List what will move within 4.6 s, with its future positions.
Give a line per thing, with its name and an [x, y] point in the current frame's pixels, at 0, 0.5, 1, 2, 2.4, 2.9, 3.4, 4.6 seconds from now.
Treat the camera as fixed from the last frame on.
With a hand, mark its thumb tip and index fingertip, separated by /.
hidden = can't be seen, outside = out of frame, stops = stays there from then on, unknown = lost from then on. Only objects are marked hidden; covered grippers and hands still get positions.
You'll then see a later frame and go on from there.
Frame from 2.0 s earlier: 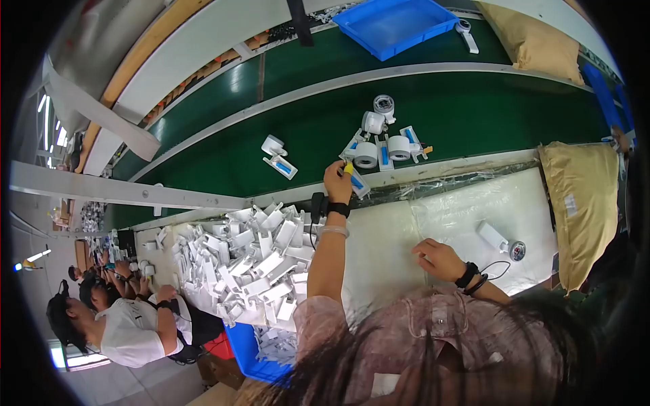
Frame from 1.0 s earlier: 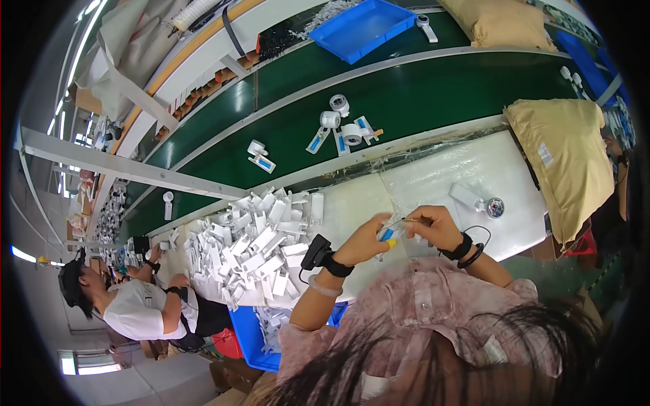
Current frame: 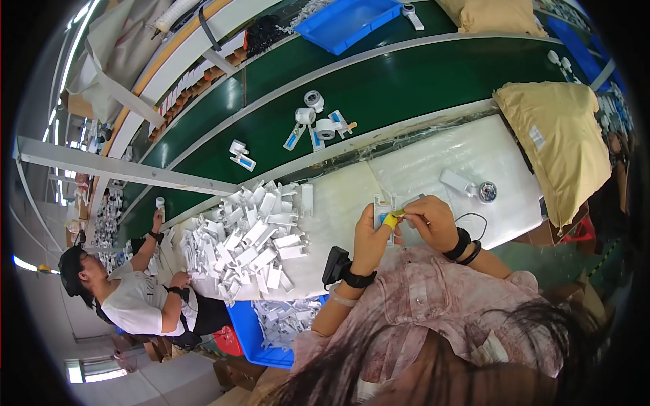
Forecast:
white handheld fan with blue battery: [389, 216] [392, 218] [394, 220] [395, 224] [393, 204] [387, 117] [317, 120] [317, 120]
white handheld fan with blue battery: [302, 122] [302, 122] [302, 122] [302, 122] [302, 122] [302, 122] [252, 122] [373, 199]
left hand: [391, 219]/[391, 207] [393, 226]/[393, 210] [396, 229]/[395, 212] [388, 220]/[393, 213] [369, 200]/[372, 189] [273, 160]/[256, 149] [269, 147]/[265, 145] [378, 212]/[378, 197]
right hand: [409, 217]/[408, 210] [407, 221]/[408, 215] [406, 221]/[407, 214] [404, 220]/[403, 215] [397, 194]/[397, 189] [390, 109]/[389, 105] [388, 159]/[383, 154] [401, 203]/[402, 198]

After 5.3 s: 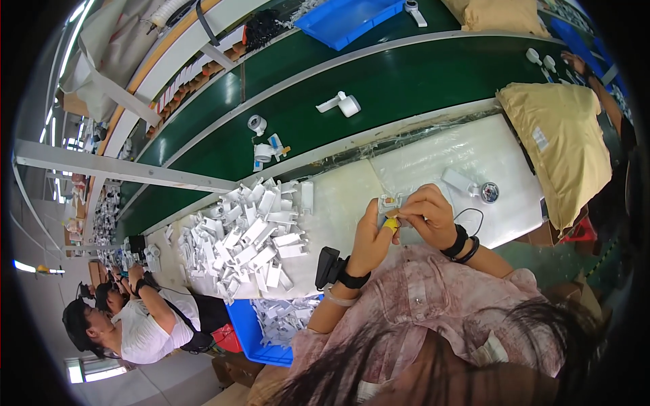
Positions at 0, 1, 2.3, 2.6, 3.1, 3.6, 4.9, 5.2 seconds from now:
white handheld fan with blue battery: [390, 208] [391, 211] [378, 197] [378, 139] [393, 89] [374, 99] stops
white handheld fan with blue battery: [262, 154] [262, 154] [262, 154] [262, 154] [220, 146] [198, 126] [394, 207] [412, 189]
white handheld fan with blue battery: [257, 125] [257, 125] [257, 125] [257, 125] [257, 125] [220, 128] [401, 217] [404, 212]
left hand: [388, 224]/[393, 204] [394, 218]/[396, 211] [371, 204]/[372, 190] [282, 176]/[269, 164] [250, 160]/[238, 164] [246, 155]/[247, 152] [385, 216]/[383, 199] [397, 233]/[394, 212]
right hand: [404, 216]/[404, 211] [404, 216]/[403, 211] [402, 193]/[401, 188] [405, 138]/[405, 135] [426, 92]/[427, 86] [424, 127]/[421, 124] [399, 202]/[401, 198] [407, 186]/[410, 188]

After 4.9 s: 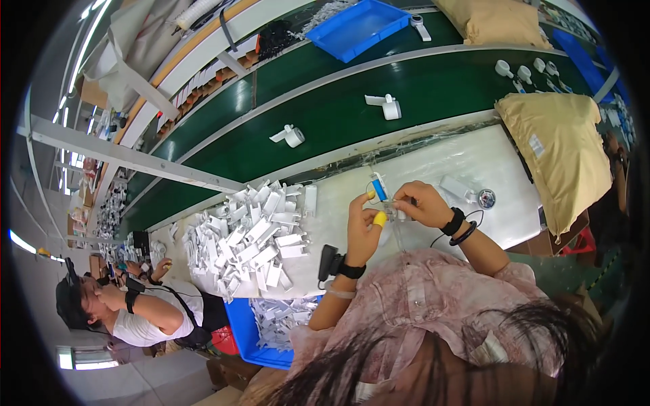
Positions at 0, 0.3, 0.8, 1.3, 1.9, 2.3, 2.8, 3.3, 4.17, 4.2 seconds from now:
white handheld fan with blue battery: [384, 195] [406, 183] [406, 189] [391, 209] [379, 219] [386, 221] [389, 220] stops
white handheld fan with blue battery: [395, 212] [402, 213] [411, 228] [408, 234] [408, 234] [408, 234] hidden hidden hidden hidden
left hand: [384, 219]/[382, 202] [396, 239]/[393, 218] [388, 243]/[393, 233] [405, 225]/[387, 192] [382, 218]/[380, 201] [377, 211]/[388, 204] [389, 228]/[393, 208] [395, 234]/[397, 211] [395, 226]/[399, 214] [394, 226]/[399, 215]
right hand: [397, 205]/[399, 201] [405, 192]/[409, 194] [413, 195]/[417, 196] [410, 200]/[408, 212] [405, 226]/[411, 222] [407, 209]/[410, 204] [405, 223]/[405, 218] stops

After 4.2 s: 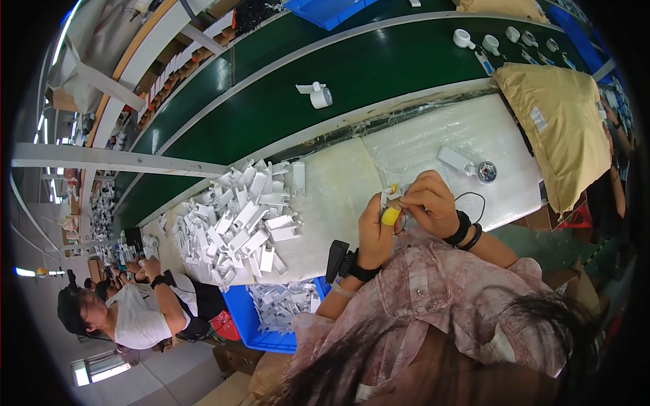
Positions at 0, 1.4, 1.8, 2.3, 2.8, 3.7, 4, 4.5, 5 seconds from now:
white handheld fan with blue battery: [392, 202] [386, 179] [385, 177] [386, 179] [389, 185] [394, 192] stops
left hand: [392, 205]/[397, 192] [398, 202]/[402, 196] [398, 203]/[402, 201] [400, 208]/[404, 205] [401, 212]/[407, 208] [413, 228]/[404, 203] [414, 228]/[403, 202] [414, 227]/[405, 203] [406, 228]/[405, 202]
right hand: [404, 205]/[405, 200] [406, 201]/[404, 197] [407, 200]/[404, 198] [407, 207]/[404, 204] [409, 213]/[407, 210] [414, 218]/[410, 215] stops

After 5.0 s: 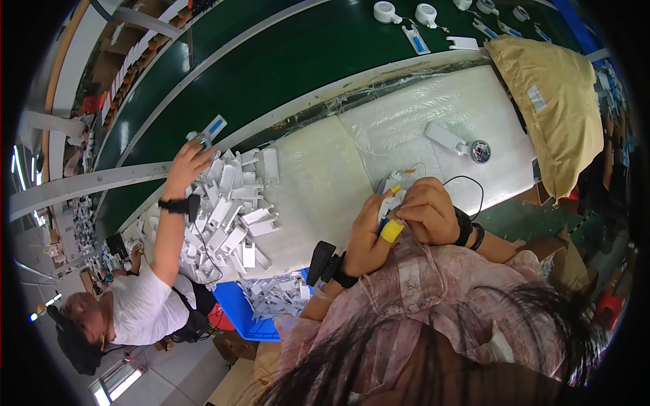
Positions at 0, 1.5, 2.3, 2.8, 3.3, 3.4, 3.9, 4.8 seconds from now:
white handheld fan with blue battery: [390, 209] [256, 74] [195, 106] stops
white handheld fan with blue battery: [395, 20] [395, 20] [352, 116] [355, 173] [380, 198] [380, 199] [391, 204] [390, 204]
left hand: [397, 222]/[393, 193] [252, 95]/[245, 89] [354, 131]/[319, 97] [360, 179]/[358, 158] [371, 187]/[375, 167] [372, 191]/[373, 167] [383, 205]/[383, 179] [384, 205]/[384, 184]
right hand: [407, 212]/[401, 213] [403, 37]/[392, 31] [370, 109]/[367, 102] [390, 174]/[395, 160] [402, 187]/[402, 182] [401, 194]/[402, 191] [400, 200]/[401, 196] [403, 198]/[401, 197]

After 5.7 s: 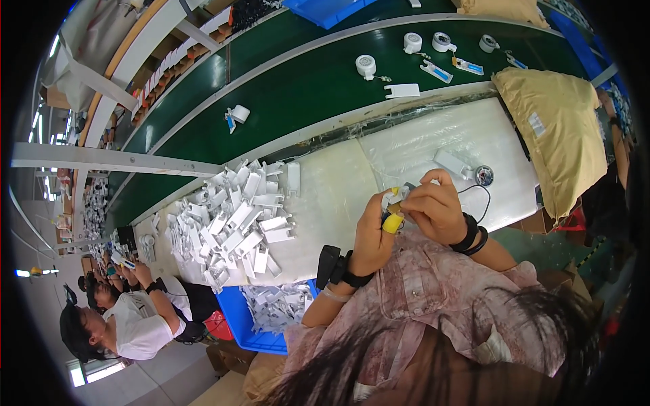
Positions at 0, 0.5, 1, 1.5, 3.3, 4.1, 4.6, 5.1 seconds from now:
white handheld fan with blue battery: [394, 202] [393, 194] [349, 151] [278, 104] [230, 117] stops
white handheld fan with blue battery: [378, 77] [378, 77] [378, 77] [355, 82] [379, 193] [376, 193] [384, 192] [389, 195]
left hand: [392, 218]/[391, 193] [391, 211]/[392, 196] [339, 153]/[339, 141] [270, 114]/[253, 112] [370, 197]/[367, 182] [377, 203]/[379, 182] [383, 207]/[389, 188] [386, 207]/[387, 191]
right hand: [408, 210]/[407, 205] [406, 208]/[404, 205] [406, 149]/[404, 135] [392, 111]/[387, 95] [396, 199]/[396, 193] [401, 198]/[400, 193] stops

